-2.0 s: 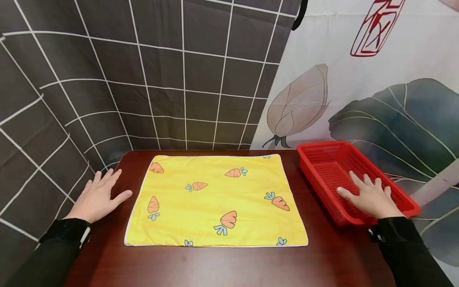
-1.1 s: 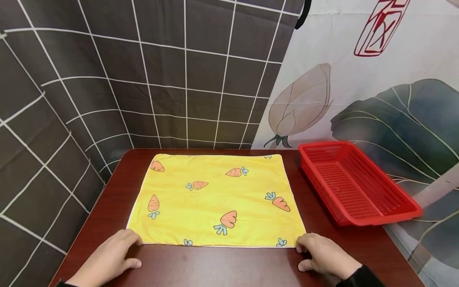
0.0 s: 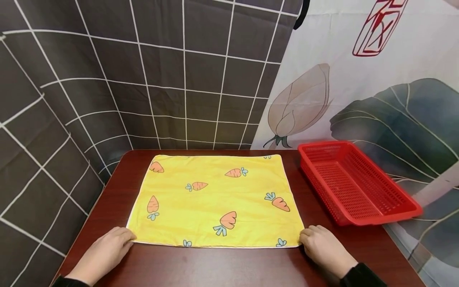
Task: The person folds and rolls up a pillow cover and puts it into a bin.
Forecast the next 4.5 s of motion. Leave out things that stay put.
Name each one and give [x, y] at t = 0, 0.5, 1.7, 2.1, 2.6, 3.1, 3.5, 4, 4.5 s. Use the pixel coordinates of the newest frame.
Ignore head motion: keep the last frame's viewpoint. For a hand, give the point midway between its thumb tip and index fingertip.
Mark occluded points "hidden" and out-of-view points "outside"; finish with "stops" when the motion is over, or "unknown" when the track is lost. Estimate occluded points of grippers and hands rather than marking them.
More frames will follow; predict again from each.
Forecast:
yellow carrot-print pillow cover: [215, 199] [216, 200] [215, 201] [215, 201] [215, 203] [216, 208] [217, 218] [214, 227] [213, 218]
left hand: [134, 245] [133, 245] [128, 244] [126, 240] [115, 234] [112, 241] [107, 251] [90, 254] [113, 206]
right hand: [308, 244] [305, 238] [311, 242] [313, 241] [318, 236] [326, 242] [334, 254] [343, 256] [324, 208]

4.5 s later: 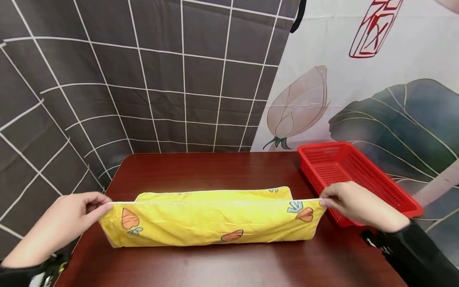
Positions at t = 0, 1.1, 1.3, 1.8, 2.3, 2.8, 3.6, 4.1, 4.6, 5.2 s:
left hand: [113, 208] [147, 196] [147, 194] [146, 194] [144, 193] [143, 192] [141, 190] [157, 210] [158, 249] [157, 249]
right hand: [324, 208] [294, 187] [293, 185] [284, 190] [280, 188] [284, 185] [286, 189] [275, 197] [289, 223] [292, 224]

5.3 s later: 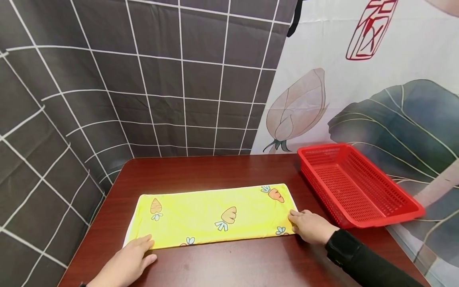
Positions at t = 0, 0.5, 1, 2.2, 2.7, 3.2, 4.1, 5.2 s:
yellow carrot-print pillow cover: [214, 214] [214, 212] [215, 209] [210, 202] [209, 204] [204, 204] [200, 207] [200, 206]
left hand: [158, 254] [157, 247] [157, 244] [157, 198] [163, 195] [192, 205] [247, 282] [238, 269]
right hand: [294, 226] [294, 226] [294, 228] [275, 254] [267, 261] [251, 274] [270, 241] [267, 234]

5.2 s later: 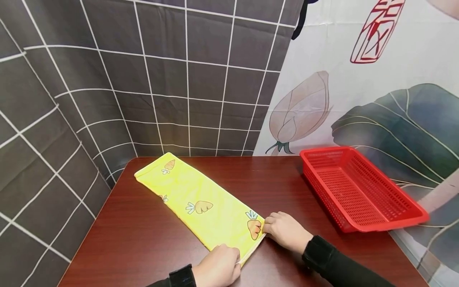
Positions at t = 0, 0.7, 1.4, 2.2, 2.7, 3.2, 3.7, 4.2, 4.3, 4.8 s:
left hand: [239, 269] [240, 282] [236, 280] [239, 281] [240, 284] [242, 280] [237, 278] stops
right hand: [268, 236] [269, 230] [268, 226] [268, 226] [268, 225] [267, 231] [266, 234] [257, 233] [258, 233] [262, 226]

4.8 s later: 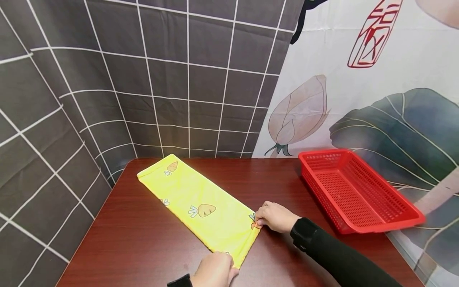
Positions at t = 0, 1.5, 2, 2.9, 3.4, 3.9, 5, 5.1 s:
left hand: [237, 276] [236, 271] [240, 275] [232, 275] [232, 273] [233, 276] [233, 265] [234, 266]

